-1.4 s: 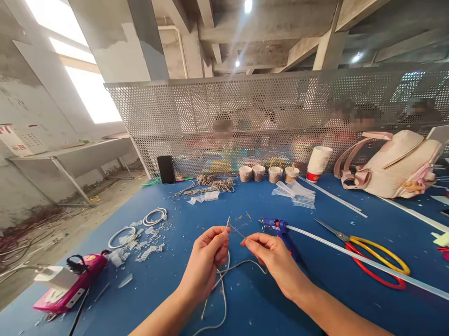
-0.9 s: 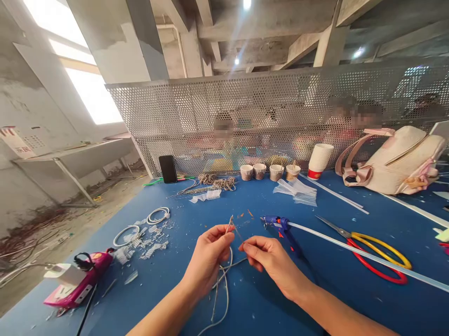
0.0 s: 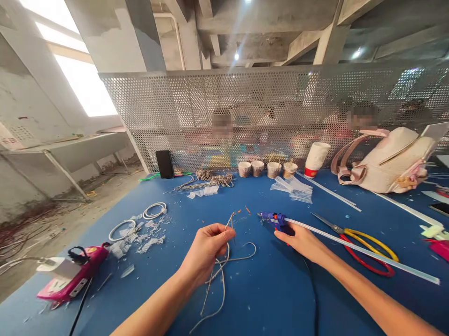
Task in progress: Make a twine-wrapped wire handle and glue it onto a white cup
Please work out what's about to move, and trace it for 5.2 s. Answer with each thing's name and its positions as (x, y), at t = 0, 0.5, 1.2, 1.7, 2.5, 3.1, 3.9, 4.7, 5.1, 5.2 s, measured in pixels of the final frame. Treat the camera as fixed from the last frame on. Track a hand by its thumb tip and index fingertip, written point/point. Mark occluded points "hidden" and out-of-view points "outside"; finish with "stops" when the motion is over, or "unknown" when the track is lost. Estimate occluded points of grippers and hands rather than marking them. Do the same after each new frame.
twine-wrapped wire: (228, 226) (235, 226) (242, 230) (241, 228) (242, 228) (243, 227) (249, 232) (254, 232) stops
blue hot glue gun: (276, 220) (288, 231) (280, 242) (280, 244) (279, 247) (277, 221) (280, 224) stops
left hand: (237, 228)/(233, 237) (245, 228)/(241, 236) (251, 234)/(247, 241) (250, 232)/(246, 239) (251, 233)/(247, 240) (251, 233)/(246, 240) (259, 239)/(252, 245) (254, 235)/(255, 245) (259, 240)/(255, 252) (258, 240)/(255, 251)
right hand: (276, 230)/(273, 225) (277, 237)/(277, 245) (268, 246)/(274, 258) (268, 246)/(275, 259) (270, 249)/(272, 259) (269, 223)/(268, 228) (256, 248)/(251, 235) (263, 240)/(258, 247) (264, 245)/(257, 251) (264, 246)/(257, 251)

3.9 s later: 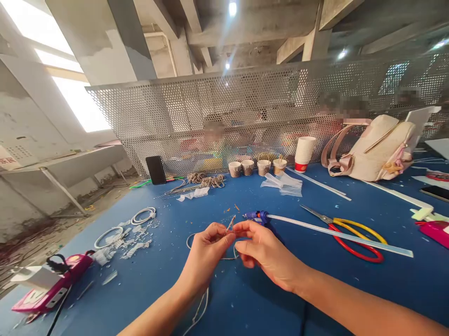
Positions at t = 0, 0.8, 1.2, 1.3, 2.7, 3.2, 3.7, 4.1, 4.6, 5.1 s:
twine-wrapped wire: (229, 228) (233, 227) (233, 228) (233, 228) (232, 230) (231, 233) (227, 228) (223, 228) (220, 223) (229, 211)
left hand: (238, 233)/(233, 241) (232, 229)/(236, 241) (235, 233)/(233, 246) (234, 233)/(233, 246) (232, 234)/(233, 246) (234, 238)/(229, 247) (230, 234)/(231, 239) (230, 234)/(228, 240) (226, 225)/(224, 232) (233, 215)/(231, 216)
right hand: (235, 243)/(232, 231) (240, 233)/(237, 242) (241, 238)/(235, 246) (240, 239)/(234, 245) (238, 244)/(234, 252) (238, 246)/(233, 255) (239, 243)/(235, 251) (238, 244)/(235, 254) (272, 235)/(276, 246) (256, 226)/(255, 225)

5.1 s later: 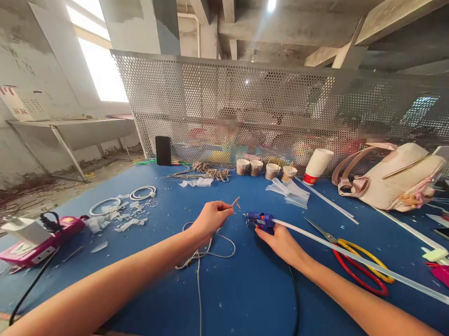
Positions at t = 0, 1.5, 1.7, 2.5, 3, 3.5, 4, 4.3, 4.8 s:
twine-wrapped wire: (232, 206) (238, 211) stops
blue hot glue gun: (265, 221) (272, 224) (270, 225) (273, 228) (271, 232) stops
left hand: (235, 211)/(233, 213) (237, 219)/(237, 218) (239, 219)/(237, 220) (240, 218)/(235, 222) stops
right hand: (255, 228)/(254, 227) (260, 231)/(271, 245) (259, 232)/(270, 246) (260, 235)/(274, 249) (260, 238)/(271, 254) (260, 241)/(266, 251) stops

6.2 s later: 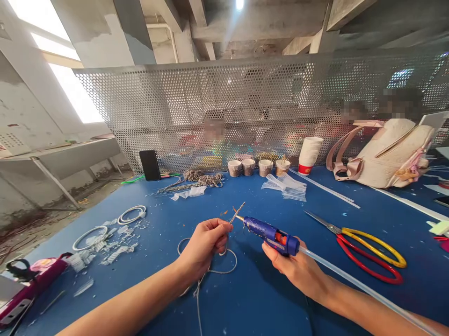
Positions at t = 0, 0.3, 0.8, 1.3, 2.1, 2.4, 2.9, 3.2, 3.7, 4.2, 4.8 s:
twine-wrapped wire: (233, 218) (232, 218) (230, 218) (235, 232) (231, 229) (233, 230) (236, 238) (235, 241) (227, 235) stops
blue hot glue gun: (276, 238) (277, 237) (269, 223) (268, 219) stops
left hand: (234, 226)/(229, 233) (233, 225)/(227, 234) (231, 226)/(227, 232) (234, 238)/(233, 250) (229, 235)/(226, 244) (228, 238)/(227, 247) (232, 247)/(226, 256) (230, 249)/(231, 256) (227, 245)/(224, 252) (229, 244)/(221, 252) (230, 243)/(220, 250)
right hand: (263, 246)/(271, 260) (262, 244)/(273, 260) (262, 229)/(263, 230) (244, 244)/(239, 243) (242, 228)/(246, 232) (241, 230)/(247, 235) (245, 227)/(250, 234) (245, 229)/(249, 236) (239, 237)/(243, 244) (239, 240)/(242, 249) (237, 244)/(238, 252)

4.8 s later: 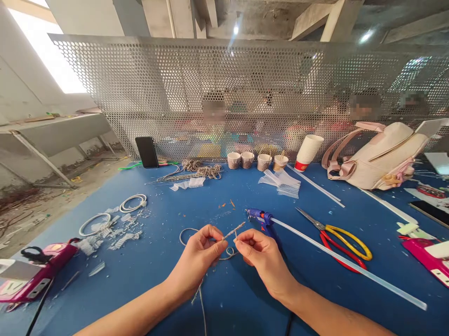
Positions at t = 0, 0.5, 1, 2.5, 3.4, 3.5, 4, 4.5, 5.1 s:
right hand: (236, 241)/(236, 247) (235, 237)/(234, 243) (236, 241)/(235, 248) (231, 244)/(230, 250) (234, 238)/(232, 247) (233, 238)/(233, 247) (232, 245)/(229, 253) stops

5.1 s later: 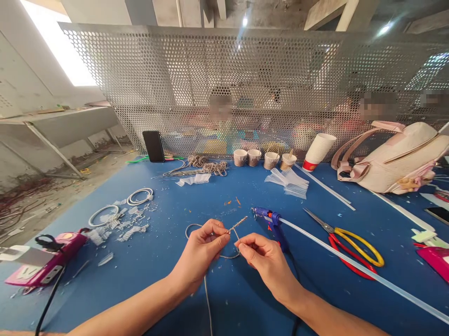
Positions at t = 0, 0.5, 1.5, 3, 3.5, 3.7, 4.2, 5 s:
twine-wrapped wire: (233, 229) (233, 228) (231, 224) (243, 234) (242, 235) (237, 227) (223, 214) (235, 214)
blue hot glue gun: (272, 217) (272, 217) (272, 217) (272, 217) (272, 217) (272, 217) (272, 217) (278, 223)
left hand: (234, 233)/(228, 242) (234, 232)/(233, 243) (230, 229)/(230, 237) (246, 239)/(247, 247) (244, 240)/(244, 249) (240, 235)/(239, 242) (227, 217)/(226, 223) (233, 219)/(236, 222)
right hand: (238, 244)/(235, 251) (238, 245)/(235, 252) (239, 244)/(235, 251) (246, 215)/(246, 223) (245, 223)/(244, 227) (243, 226)/(240, 230) (276, 250)/(281, 259) (270, 232)/(266, 238)

